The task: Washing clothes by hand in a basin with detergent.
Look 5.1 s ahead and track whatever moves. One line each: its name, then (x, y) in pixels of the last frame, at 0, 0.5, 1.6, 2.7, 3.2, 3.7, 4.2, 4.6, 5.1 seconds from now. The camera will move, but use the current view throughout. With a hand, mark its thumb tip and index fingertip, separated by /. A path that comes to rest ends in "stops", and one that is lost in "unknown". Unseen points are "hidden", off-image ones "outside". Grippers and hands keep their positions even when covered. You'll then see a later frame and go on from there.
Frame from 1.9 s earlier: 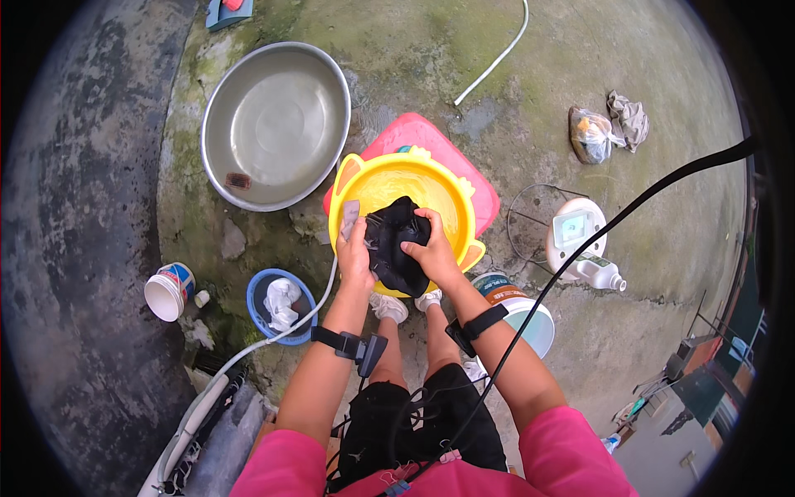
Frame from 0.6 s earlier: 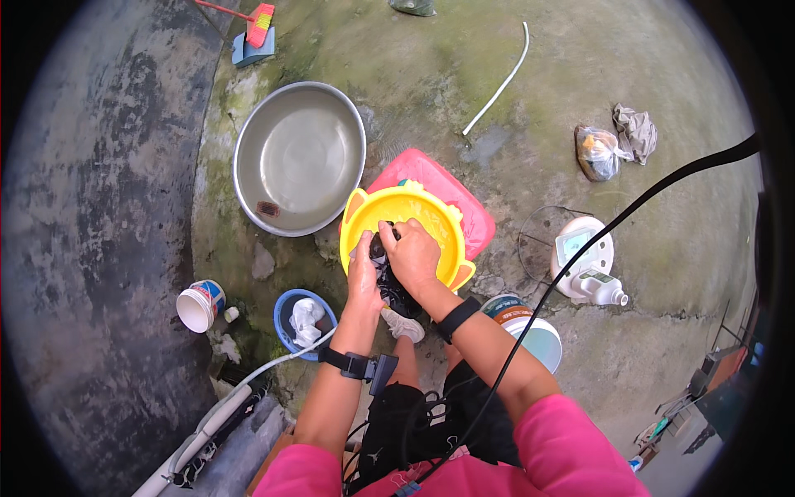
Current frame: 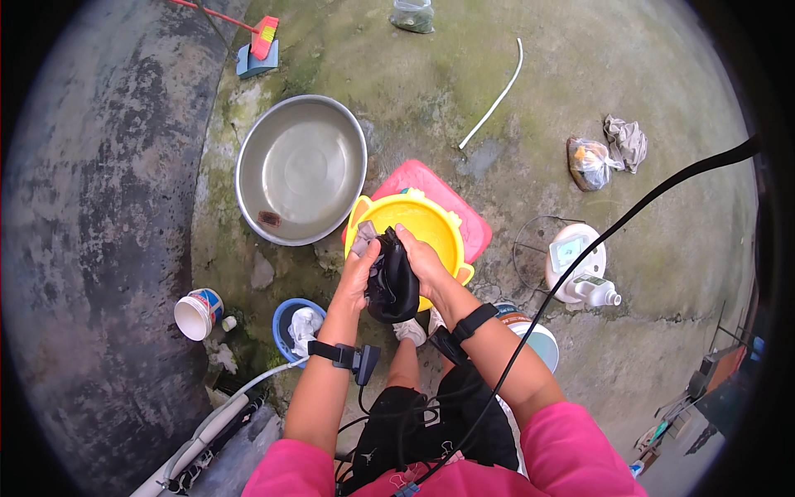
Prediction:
black and gray bra: (391, 276) (390, 248) (397, 254) (402, 237) (399, 246) (385, 258) (417, 274) (387, 274) (371, 277)
left hand: (378, 234)/(381, 225) (357, 227)/(352, 216) (375, 247)/(385, 237) (386, 228)/(394, 220) (367, 225)/(387, 219) (369, 228)/(379, 238) (388, 251)/(395, 250) (368, 240)/(390, 238) (352, 240)/(371, 240)
right hand: (401, 221)/(385, 233) (421, 247)/(404, 239) (410, 223)/(431, 212) (405, 232)/(418, 222) (390, 248)/(406, 245) (380, 254)/(396, 256) (423, 227)/(409, 227) (384, 279)/(382, 260) (361, 258)/(376, 260)

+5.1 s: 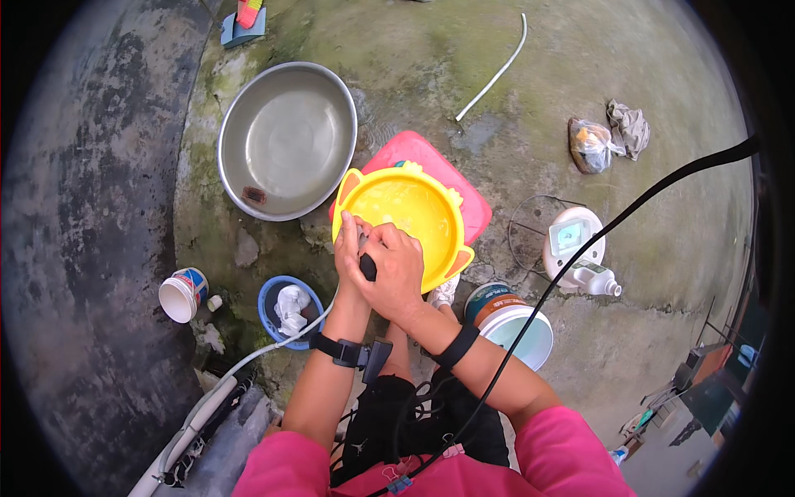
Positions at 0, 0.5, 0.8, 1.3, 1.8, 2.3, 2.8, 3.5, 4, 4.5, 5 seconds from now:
black and gray bra: (368, 260) (414, 247) (404, 247) (386, 235) (391, 234) (393, 238) (394, 249) (379, 233) (375, 234) (407, 243) (412, 251)
left hand: (347, 217)/(368, 217) (402, 242)/(391, 225) (397, 235)/(384, 222) (378, 215)/(378, 201) (352, 208)/(376, 220) (361, 207)/(377, 218) (353, 208)/(374, 212) (375, 213)/(368, 193) (364, 190)/(382, 206) (374, 205)/(397, 211) (382, 213)/(399, 211)
right hand: (357, 239)/(374, 241) (432, 207)/(427, 213) (413, 221)/(431, 219) (372, 262)/(378, 253) (387, 216)/(398, 219) (398, 211)/(406, 214) (398, 208)/(404, 215) (386, 243)/(384, 218) (373, 225)/(388, 231) (401, 210)/(410, 223) (418, 202)/(417, 219)

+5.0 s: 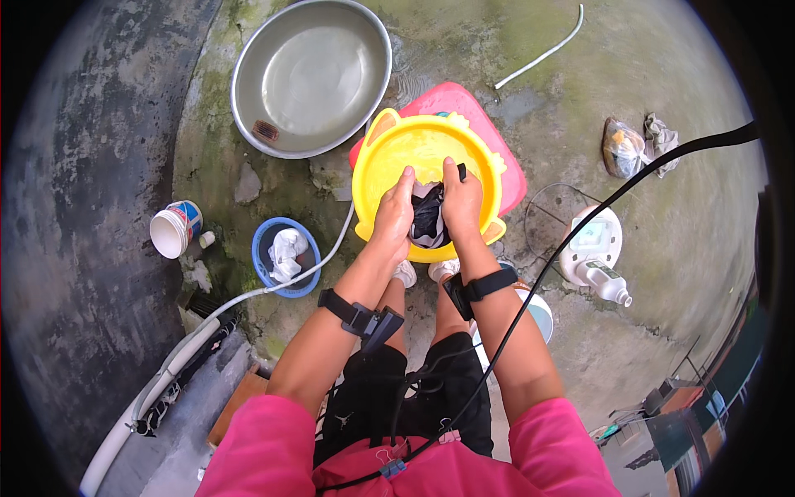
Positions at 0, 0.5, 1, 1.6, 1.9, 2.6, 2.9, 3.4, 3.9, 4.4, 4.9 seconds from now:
black and gray bra: (429, 211) (418, 209) (412, 193) (411, 177) (406, 186) (422, 207) (401, 211) (385, 202) (408, 210) (414, 215) (421, 202)
left hand: (403, 164)/(422, 165) (410, 182)/(401, 170) (391, 160)/(411, 161) (389, 153)/(412, 155) (390, 152)/(417, 157) (403, 184)/(418, 182) (379, 169)/(396, 171) (367, 159)/(386, 178) (396, 169)/(414, 174) (400, 167)/(417, 176) (400, 170)/(396, 172)
right hand: (445, 159)/(439, 178) (438, 191)/(448, 180) (403, 209)/(410, 197) (401, 184)/(413, 194) (394, 186)/(406, 198) (456, 166)/(439, 157) (406, 194)/(415, 193) (376, 205)/(386, 209) (408, 174)/(413, 185) (419, 174)/(422, 187) (456, 165)/(448, 184)

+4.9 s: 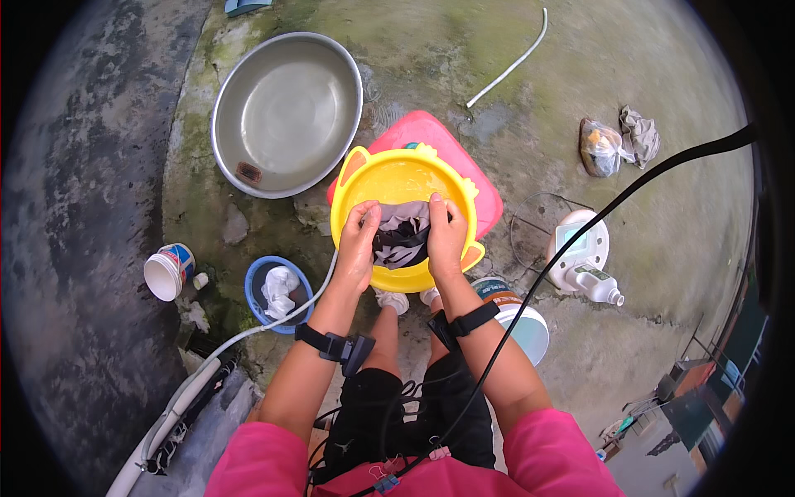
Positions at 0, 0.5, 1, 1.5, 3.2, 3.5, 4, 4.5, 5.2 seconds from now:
black and gray bra: (401, 234) (408, 229) (406, 236) (406, 248) (387, 228) (391, 212) (406, 227) (384, 209) (406, 222)
left hand: (378, 205)/(375, 206) (379, 217)/(391, 204) (374, 217)/(383, 212) (376, 203)/(380, 206) (369, 193)/(394, 195) (383, 202)/(391, 194) (385, 188)/(392, 187) (372, 170)/(388, 177) (382, 191)/(401, 185)
right hand: (432, 194)/(426, 213) (398, 235)/(420, 192) (419, 225)/(420, 199) (425, 221)/(423, 188) (385, 240)/(399, 221) (384, 213)/(399, 208) (405, 189)/(417, 196) (385, 197)/(397, 207) (413, 191)/(412, 172)

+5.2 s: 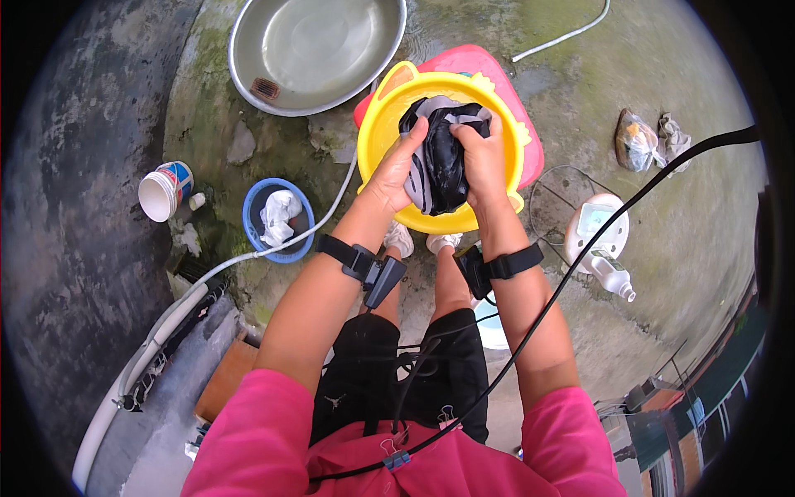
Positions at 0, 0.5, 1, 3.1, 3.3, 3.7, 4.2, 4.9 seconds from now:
black and gray bra: (439, 154) (432, 159) (411, 146) (416, 137) (419, 134) (437, 161) (421, 161) (414, 149)
left hand: (419, 115)/(439, 114) (431, 135)/(422, 113) (414, 103)/(426, 113) (398, 119)/(422, 117) (418, 123)/(429, 119) (430, 142)/(429, 119) (401, 163)/(411, 122) (396, 112)/(415, 116)
right hand: (454, 122)/(456, 101) (435, 101)/(446, 110) (416, 129)/(426, 145) (395, 167)/(414, 167) (409, 142)/(426, 140) (470, 129)/(478, 137) (430, 170)/(440, 129) (429, 155)/(447, 154)

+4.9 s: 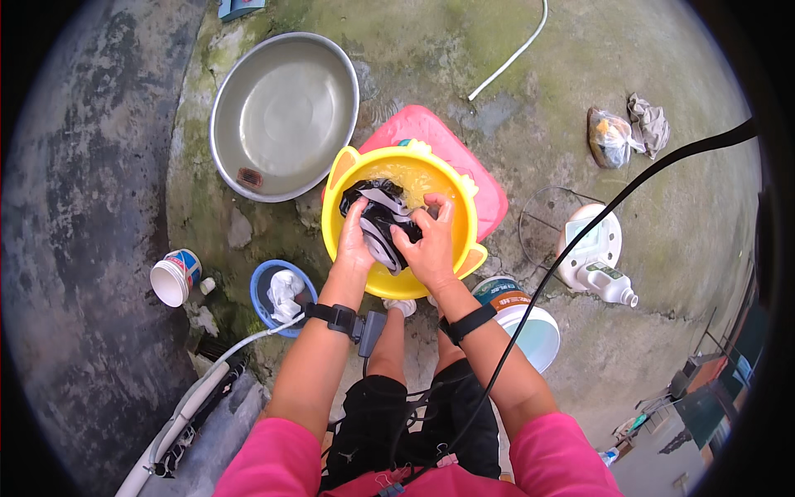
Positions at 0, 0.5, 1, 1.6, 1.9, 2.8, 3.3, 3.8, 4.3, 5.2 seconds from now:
black and gray bra: (383, 221) (372, 208) (375, 200) (385, 209) (397, 205) (393, 213) (389, 216) (365, 225) (398, 222) (399, 217)
left hand: (360, 190)/(381, 188) (357, 175)/(384, 182) (373, 181)/(391, 182) (366, 213)/(355, 190) (388, 220)/(390, 199) (375, 215)/(373, 192) (362, 220)/(370, 209) (395, 231)/(393, 205) (346, 234)/(346, 217) (413, 239)/(391, 194)
right hand: (394, 226)/(412, 221) (351, 241)/(365, 242) (371, 208)/(381, 223) (420, 222)/(425, 194) (407, 227)/(404, 205) (406, 238)/(409, 210) (402, 227)/(395, 217) (388, 238)/(374, 219) (432, 195)/(425, 196) (426, 215)/(425, 189)

